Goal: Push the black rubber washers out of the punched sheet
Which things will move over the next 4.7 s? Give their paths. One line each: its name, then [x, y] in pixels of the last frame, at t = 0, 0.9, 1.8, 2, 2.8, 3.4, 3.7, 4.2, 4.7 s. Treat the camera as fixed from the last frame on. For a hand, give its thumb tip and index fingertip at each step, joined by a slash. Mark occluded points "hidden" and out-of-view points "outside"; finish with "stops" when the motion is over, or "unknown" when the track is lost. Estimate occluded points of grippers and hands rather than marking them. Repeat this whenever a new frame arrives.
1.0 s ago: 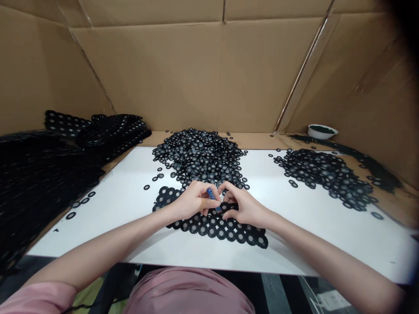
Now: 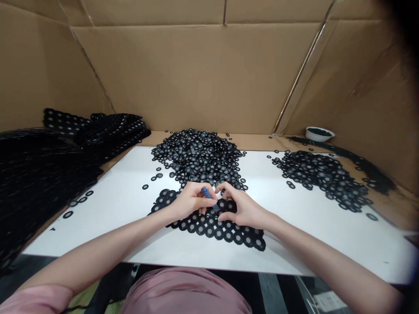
blue pencil: [210, 199] [203, 192] [210, 203] [210, 203] [213, 209] [211, 208] [211, 207] [207, 201] [210, 213]
left hand: [219, 202]/[215, 202] [209, 192]/[206, 190] [217, 208]/[215, 206] [218, 209]/[216, 207] [220, 215]/[217, 215] [220, 214]/[217, 212] [219, 212]/[217, 210] [215, 205]/[211, 202] [217, 217]/[216, 218]
right hand: [220, 219]/[217, 195] [220, 228]/[214, 198] [219, 227]/[211, 198] [220, 229]/[210, 198] [220, 229]/[211, 199] [220, 239]/[211, 201] [220, 240]/[210, 201] [222, 239]/[209, 204] [221, 240]/[210, 205]

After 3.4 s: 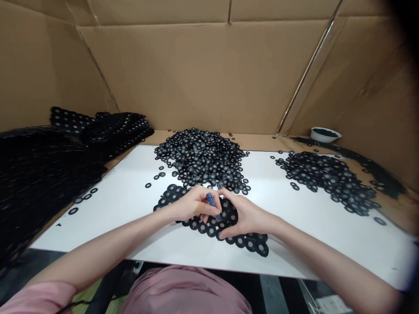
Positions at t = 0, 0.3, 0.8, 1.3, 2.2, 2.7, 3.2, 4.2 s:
blue pencil: [213, 208] [213, 206] [209, 201] [212, 213] [213, 215] [214, 215] [215, 217] [209, 208]
left hand: [222, 214]/[219, 212] [221, 212]/[219, 210] [217, 204]/[213, 201] [219, 217]/[218, 218] [220, 223]/[218, 223] [222, 223]/[220, 223] [223, 227]/[221, 228] [217, 213]/[215, 211]
right hand: [222, 239]/[213, 200] [222, 240]/[212, 201] [223, 239]/[211, 204] [223, 240]/[212, 205] [224, 241]/[211, 208] [224, 243]/[212, 210] [224, 244]/[211, 209] [225, 243]/[211, 207]

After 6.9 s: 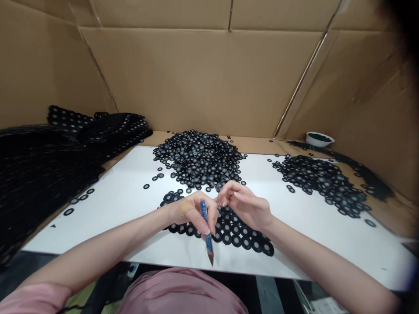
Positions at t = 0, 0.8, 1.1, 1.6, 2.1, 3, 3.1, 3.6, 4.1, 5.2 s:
blue pencil: [208, 232] [210, 232] [208, 229] [212, 237] [207, 229] [209, 233] [208, 231] [210, 234] [212, 237] [212, 214]
left hand: [210, 233]/[213, 230] [211, 232]/[215, 229] [210, 231]/[213, 227] [215, 239]/[218, 236] [209, 229]/[213, 226] [211, 236]/[214, 232] [211, 233]/[214, 230] [212, 235]/[216, 232] [214, 239]/[218, 236] [216, 214]/[218, 212]
right hand: [236, 195]/[224, 195] [233, 197]/[221, 197] [233, 196]/[223, 197] [234, 197]/[222, 198] [234, 199]/[222, 199] [233, 200]/[222, 199] [233, 201]/[221, 201] [233, 200]/[221, 201] [229, 203]/[219, 203] [228, 199]/[228, 202]

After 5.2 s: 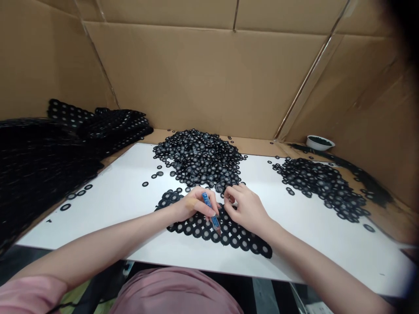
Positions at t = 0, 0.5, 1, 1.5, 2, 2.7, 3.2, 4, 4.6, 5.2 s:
blue pencil: [211, 214] [211, 202] [211, 201] [210, 200] [209, 200] [207, 201] [206, 198] [204, 192] [197, 195] [200, 198]
black punched rubber washer sheet: [213, 223] [214, 220] [215, 219] [216, 220] [215, 219] [213, 220] [213, 219] [213, 221] [205, 219] [209, 218]
left hand: [216, 214]/[217, 212] [216, 204]/[215, 202] [215, 202]/[214, 201] [214, 201]/[213, 200] [212, 201]/[212, 199] [210, 201]/[210, 199] [210, 199]/[210, 197] [208, 193]/[208, 191] [203, 195]/[202, 194] [208, 200]/[208, 202]
right hand: [228, 199]/[228, 203] [224, 219]/[230, 206] [230, 212]/[227, 209] [239, 210]/[229, 208] [236, 208]/[228, 208] [251, 209]/[229, 209] [254, 209]/[230, 209] [229, 204]/[225, 207] [221, 208]/[217, 207] [220, 208]/[218, 206]

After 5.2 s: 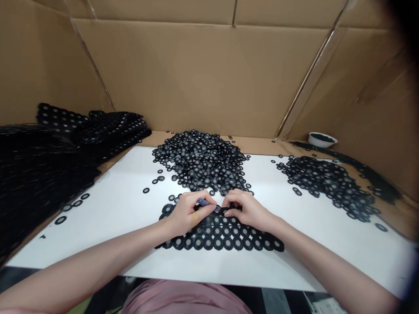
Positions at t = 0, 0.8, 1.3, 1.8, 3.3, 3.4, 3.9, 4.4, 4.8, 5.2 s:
blue pencil: [206, 203] [210, 203] [209, 202] [209, 209] [214, 211] [213, 209] [211, 215] [211, 215] [213, 216] [215, 219]
left hand: [215, 206]/[215, 208] [219, 206]/[217, 207] [216, 203]/[213, 204] [216, 210]/[215, 212] [223, 213]/[221, 213] [220, 210]/[218, 211] [220, 220]/[218, 221] [219, 219]/[219, 220] [221, 220]/[220, 221] [223, 224]/[222, 224]
right hand: [227, 213]/[225, 211] [229, 213]/[230, 213] [226, 224]/[226, 211] [225, 223]/[229, 213] [227, 238]/[226, 213] [229, 241]/[225, 211] [230, 237]/[230, 217] [231, 237]/[229, 217] [232, 238]/[229, 219] [231, 236]/[226, 217]

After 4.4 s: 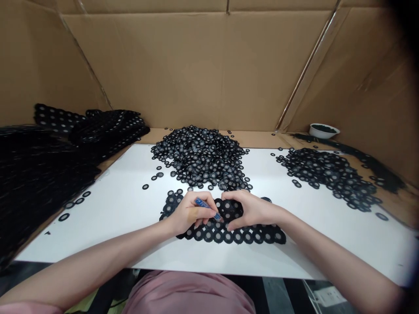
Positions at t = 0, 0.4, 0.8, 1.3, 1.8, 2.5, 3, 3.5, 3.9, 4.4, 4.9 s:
blue pencil: [208, 209] [210, 210] [213, 213] [208, 207] [211, 220] [212, 217] [213, 226] [212, 225] [211, 224] [211, 224] [202, 200]
black punched rubber washer sheet: [221, 221] [222, 221] [222, 222] [223, 223] [223, 224] [223, 222] [225, 229] [223, 225] [223, 225] [223, 224] [225, 222]
left hand: [216, 212]/[216, 214] [218, 214]/[218, 214] [221, 218]/[219, 217] [216, 210]/[214, 209] [220, 225]/[219, 227] [218, 222]/[218, 222] [222, 231]/[221, 229] [221, 232]/[220, 235] [220, 232]/[220, 234] [223, 236]/[221, 238] [210, 204]/[208, 205]
right hand: [228, 230]/[227, 211] [229, 230]/[226, 212] [229, 229]/[223, 211] [229, 242]/[221, 209] [231, 243]/[221, 213] [230, 244]/[221, 213] [235, 253]/[224, 224] [232, 245]/[223, 218] [231, 245]/[223, 218] [232, 245]/[221, 214] [224, 212]/[226, 203]

